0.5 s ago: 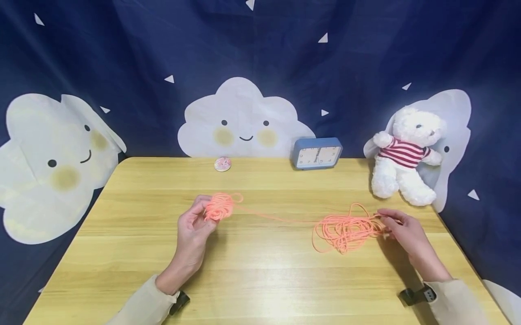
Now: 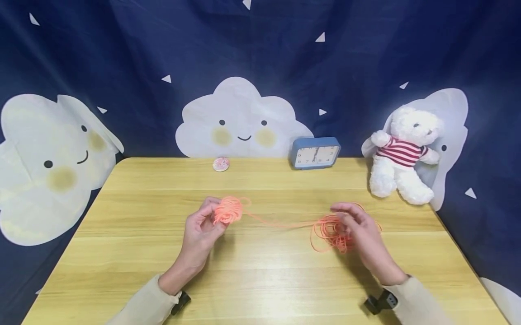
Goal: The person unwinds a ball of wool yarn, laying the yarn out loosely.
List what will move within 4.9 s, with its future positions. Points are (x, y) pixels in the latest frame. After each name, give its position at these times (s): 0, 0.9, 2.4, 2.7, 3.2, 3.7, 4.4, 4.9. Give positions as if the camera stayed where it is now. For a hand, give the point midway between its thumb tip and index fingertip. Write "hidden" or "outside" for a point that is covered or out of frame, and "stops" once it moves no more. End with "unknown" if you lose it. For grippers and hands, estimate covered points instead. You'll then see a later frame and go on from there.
ball of orange wool yarn: (228, 210) (232, 213) (208, 215) (212, 217) (210, 216) (214, 215) (221, 215) (225, 215)
left hand: (229, 219) (230, 223) (213, 221) (212, 224) (211, 216) (215, 216) (222, 217) (224, 219)
right hand: (334, 212) (275, 234) (385, 199) (400, 195) (388, 203) (373, 214) (314, 214) (276, 238)

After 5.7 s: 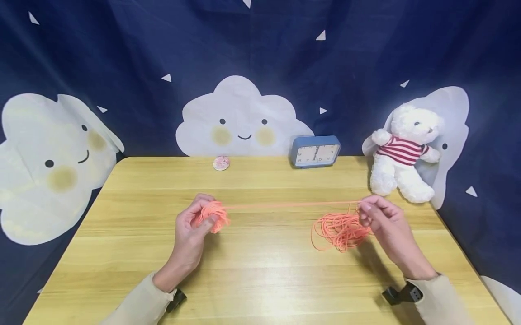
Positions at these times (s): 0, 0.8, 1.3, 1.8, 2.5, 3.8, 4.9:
ball of orange wool yarn: (212, 216) (206, 215) (211, 212) (218, 213) (224, 215) (206, 213) (208, 212)
left hand: (217, 216) (210, 215) (214, 208) (218, 209) (226, 214) (206, 205) (202, 204)
right hand: (362, 208) (396, 204) (376, 216) (369, 207) (277, 213) (337, 216) (377, 216)

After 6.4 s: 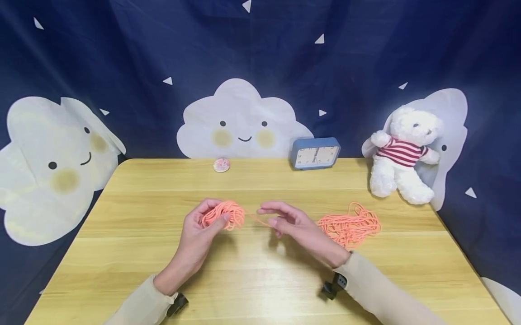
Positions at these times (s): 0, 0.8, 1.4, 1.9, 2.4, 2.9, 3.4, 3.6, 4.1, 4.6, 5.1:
ball of orange wool yarn: (225, 215) (219, 212) (219, 214) (213, 211) (214, 211) (219, 210) (220, 211) (216, 208) (212, 209) (211, 216) (197, 206)
left hand: (227, 213) (218, 209) (215, 213) (208, 207) (210, 205) (218, 209) (222, 211) (217, 208) (207, 209) (205, 205) (195, 200)
right hand: (265, 215) (305, 217) (360, 203) (372, 214) (371, 215) (314, 213) (265, 235) (281, 232) (331, 212) (369, 201) (377, 211)

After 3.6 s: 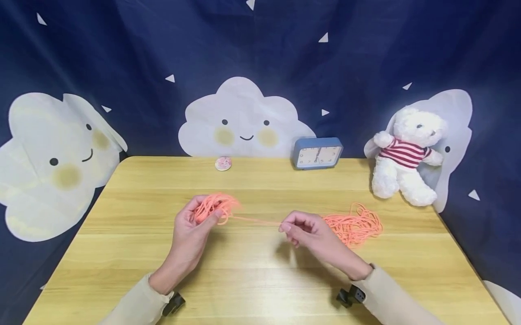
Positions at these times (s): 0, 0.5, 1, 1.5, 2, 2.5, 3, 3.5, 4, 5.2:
ball of orange wool yarn: (217, 207) (213, 208) (212, 215) (198, 205) (207, 200) (214, 200) (220, 201) (219, 202) (222, 206) (194, 212)
left hand: (219, 207) (208, 208) (207, 204) (197, 199) (200, 197) (208, 197) (213, 199) (213, 200) (213, 202) (198, 203)
right hand: (282, 232) (333, 212) (371, 202) (380, 212) (369, 222) (353, 207) (279, 216) (271, 222) (275, 227) (403, 193)

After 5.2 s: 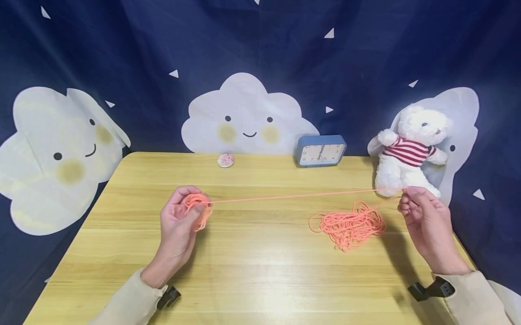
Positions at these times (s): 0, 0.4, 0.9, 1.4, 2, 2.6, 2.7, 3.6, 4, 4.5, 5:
ball of orange wool yarn: (198, 209) (200, 203) (201, 208) (216, 209) (229, 211) (233, 212) (232, 218) (232, 219) (233, 206) (224, 220) (209, 227)
left hand: (202, 199) (200, 197) (198, 195) (215, 202) (226, 203) (225, 208) (224, 207) (220, 216) (225, 212) (228, 215) (219, 216)
right hand: (408, 192) (413, 194) (386, 207) (365, 203) (257, 221) (271, 217) (274, 215) (296, 200) (306, 200) (340, 184) (384, 166)

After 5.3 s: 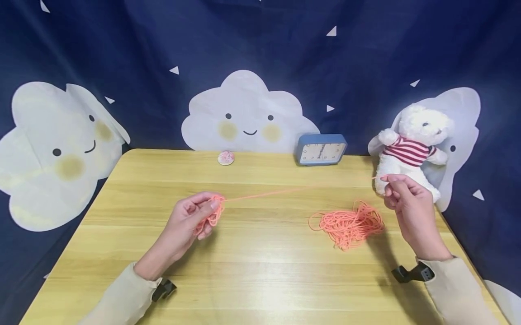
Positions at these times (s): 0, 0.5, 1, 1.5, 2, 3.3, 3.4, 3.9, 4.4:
ball of orange wool yarn: (212, 211) (212, 199) (214, 197) (224, 202) (234, 208) (200, 195) (197, 196) (193, 200) (194, 194)
left hand: (219, 204) (208, 196) (209, 194) (218, 195) (228, 203) (192, 187) (189, 186) (182, 183) (176, 184)
right hand: (388, 179) (397, 196) (384, 207) (315, 196) (252, 220) (356, 190) (363, 191) (392, 196) (407, 199)

